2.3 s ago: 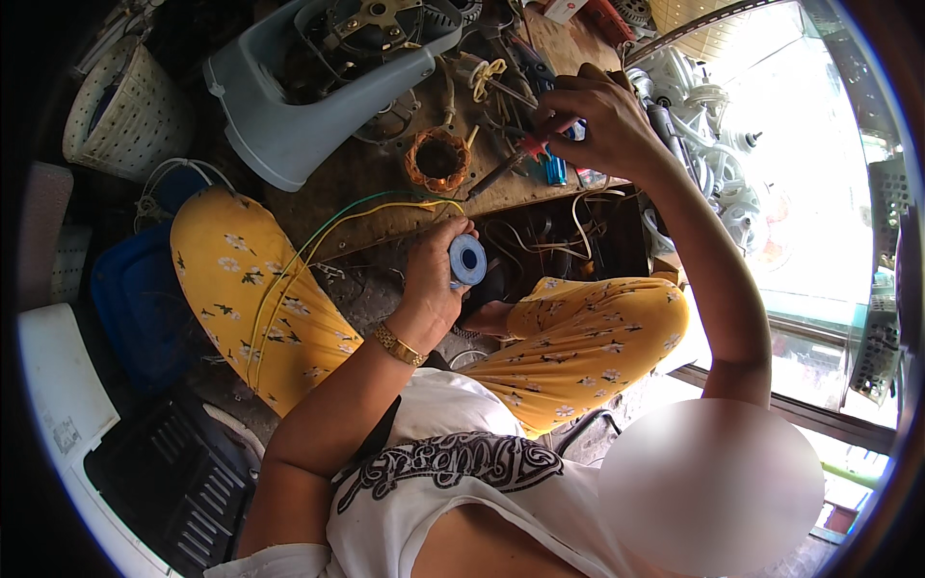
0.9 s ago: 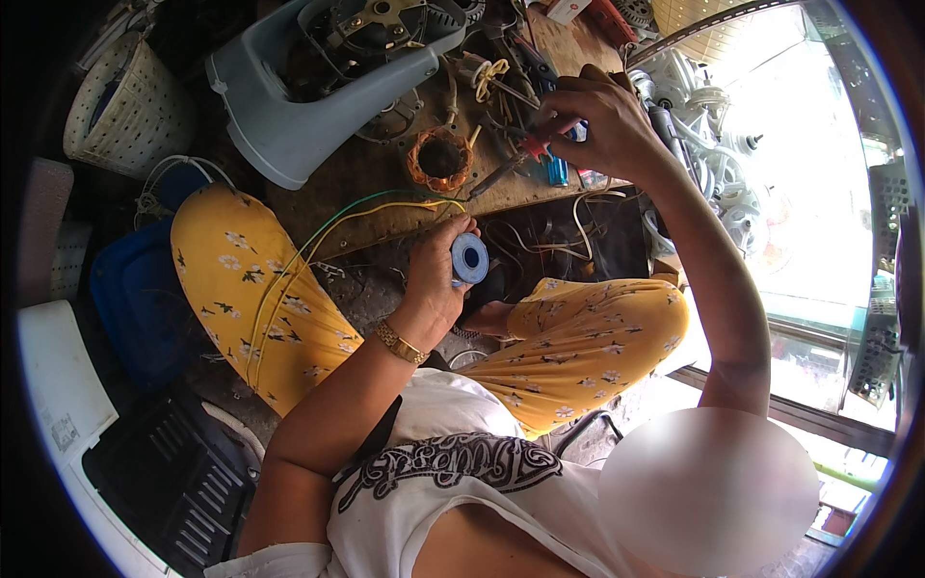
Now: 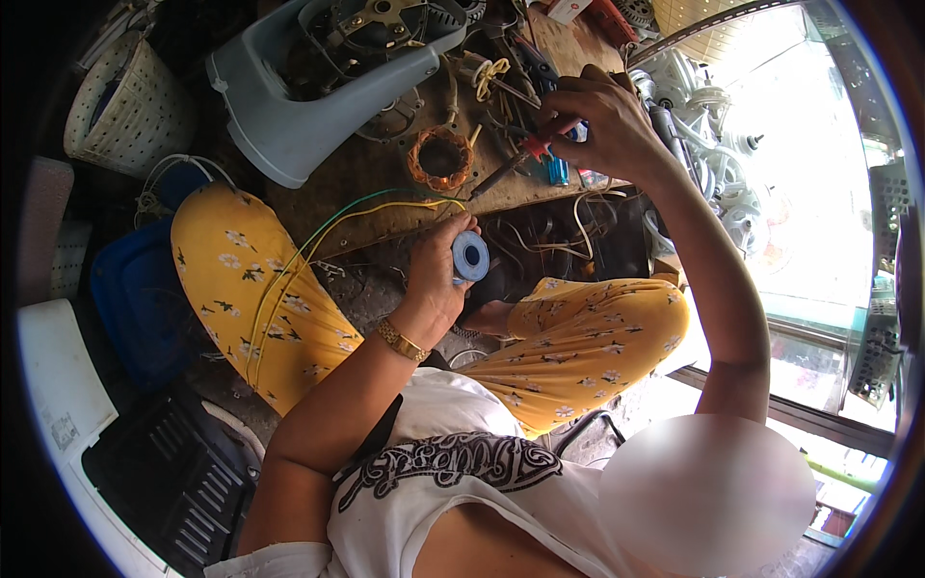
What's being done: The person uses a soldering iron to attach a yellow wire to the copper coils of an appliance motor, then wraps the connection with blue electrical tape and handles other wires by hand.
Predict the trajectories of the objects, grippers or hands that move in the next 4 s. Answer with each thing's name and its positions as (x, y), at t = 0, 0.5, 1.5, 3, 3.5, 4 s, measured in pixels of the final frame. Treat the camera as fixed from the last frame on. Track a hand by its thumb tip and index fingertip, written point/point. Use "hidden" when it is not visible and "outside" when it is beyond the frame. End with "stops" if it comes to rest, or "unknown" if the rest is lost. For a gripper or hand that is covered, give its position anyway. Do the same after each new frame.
blue spool of solder: (471, 256) (470, 256) (473, 253) (442, 269) (445, 263) (443, 258)
left hand: (461, 213)/(464, 221) (462, 214)/(465, 221) (460, 208)/(463, 217) (442, 228)/(436, 233) (432, 212)/(429, 217) (431, 202)/(431, 214)

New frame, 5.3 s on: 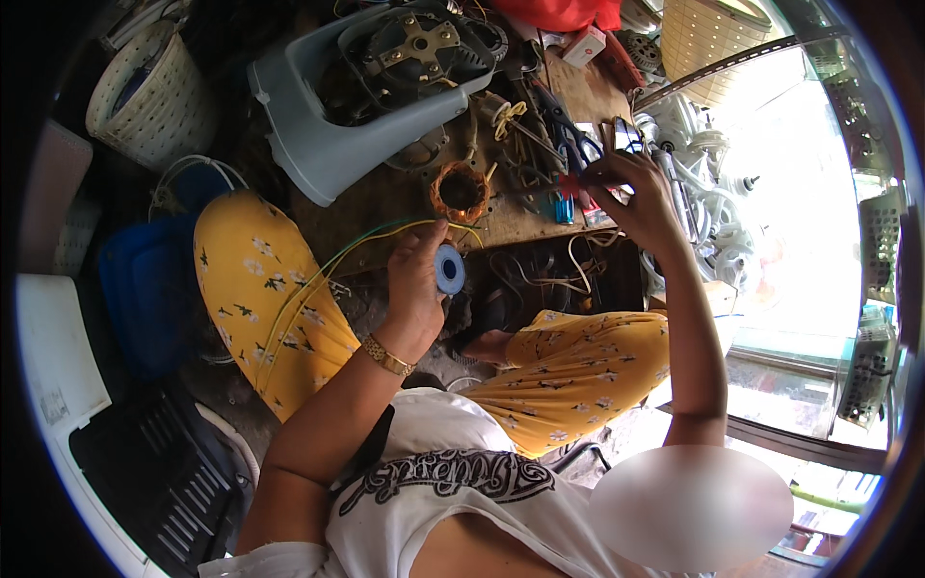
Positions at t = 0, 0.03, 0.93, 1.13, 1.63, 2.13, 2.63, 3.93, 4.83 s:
red-handled soldering iron: (572, 185) (574, 189) (521, 297) (518, 295) (519, 293) (518, 292) (518, 291) (573, 279) (564, 218)
left hand: (442, 220)/(438, 234) (442, 219)/(438, 232) (432, 219)/(430, 221) (432, 218)/(429, 221) (434, 217)/(432, 223) (433, 216)/(432, 224) (433, 216)/(433, 223) (440, 227)/(437, 235) (448, 242)/(448, 244)
right hand: (594, 193)/(591, 174) (598, 196)/(595, 177) (534, 331)/(534, 306) (533, 330)/(532, 305) (530, 325)/(532, 301) (533, 323)/(531, 300) (532, 323)/(532, 301) (582, 306)/(586, 287) (594, 220)/(578, 207)

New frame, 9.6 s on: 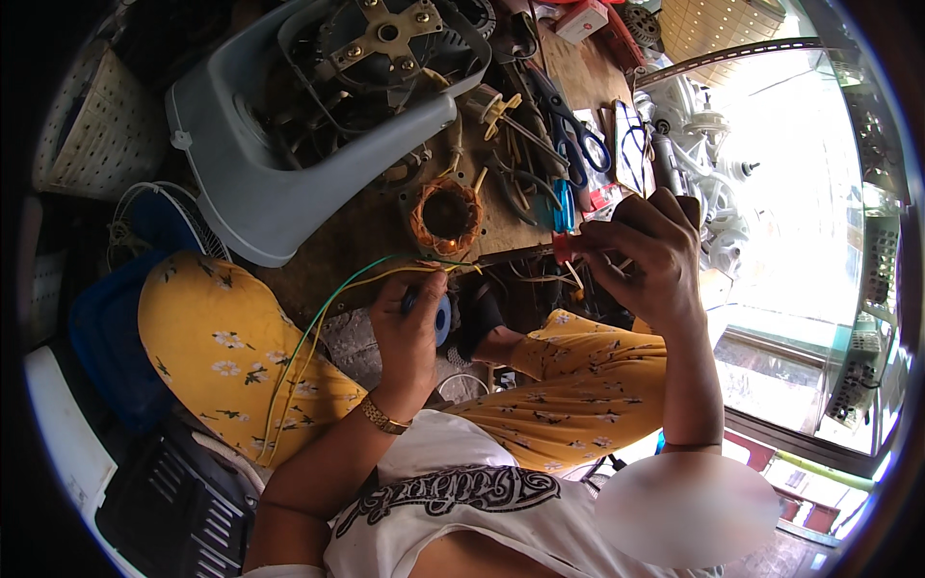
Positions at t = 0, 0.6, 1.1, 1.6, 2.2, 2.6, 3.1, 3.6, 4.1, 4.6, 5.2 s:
red-handled soldering iron: (562, 247) (565, 248) (566, 250) (585, 256) (613, 250) (598, 248) (586, 237) (568, 243) (565, 240) stops
blue spool of solder: (437, 316) (437, 318) (436, 316) (428, 339) (384, 252) (382, 254) hidden hidden hidden hidden hidden
yellow and green lead wires: (328, 302) (328, 302) (328, 302) (328, 302) (407, 251) (408, 259) (420, 271) (430, 282) (434, 288) stops
left hand: (439, 276)/(439, 276) (437, 275)/(437, 273) (435, 274)/(435, 272) (436, 308)/(437, 316) (397, 249)/(394, 239) (398, 254)/(393, 246) (417, 259)/(410, 251) (429, 263)/(419, 253) stops
right hand: (596, 251)/(587, 237) (597, 250)/(590, 236) (599, 251)/(590, 239) (616, 262)/(612, 249) (640, 256)/(640, 240) (620, 257)/(619, 241) (608, 250)/(610, 234) (591, 254)/(593, 243) (588, 251)/(587, 241) stops

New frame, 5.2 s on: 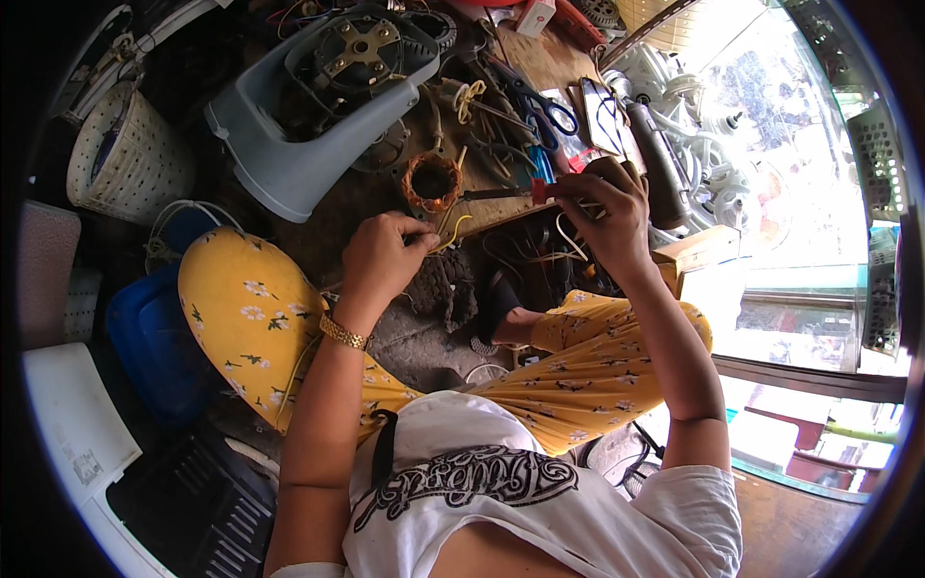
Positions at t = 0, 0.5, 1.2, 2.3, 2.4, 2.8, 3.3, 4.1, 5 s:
red-handled soldering iron: (539, 191) (540, 189) (541, 185) (579, 81) (577, 75) (551, 59) (556, 62) (544, 54) hidden
blue spool of solder: hidden hidden hidden (360, 259) (347, 287) (320, 336) (327, 333) (320, 338) (307, 356)
yellow and green lead wires: (432, 250) (432, 250) (432, 248) (401, 267) stops
left hand: (432, 238)/(425, 233) (433, 240)/(426, 235) (431, 238)/(426, 232) (395, 253)/(385, 255) (383, 278)/(372, 280) (341, 316)/(329, 313) (340, 312)/(331, 306) (334, 311)/(326, 310) (294, 289)/(317, 296)
right hand: (564, 200)/(557, 190) (565, 197)/(558, 187) (565, 195)/(561, 183) (575, 97)/(588, 90) (568, 92)/(583, 80) (539, 70)/(543, 71) (547, 66)/(551, 70) (548, 51)/(554, 57) (627, 370)/(619, 372)

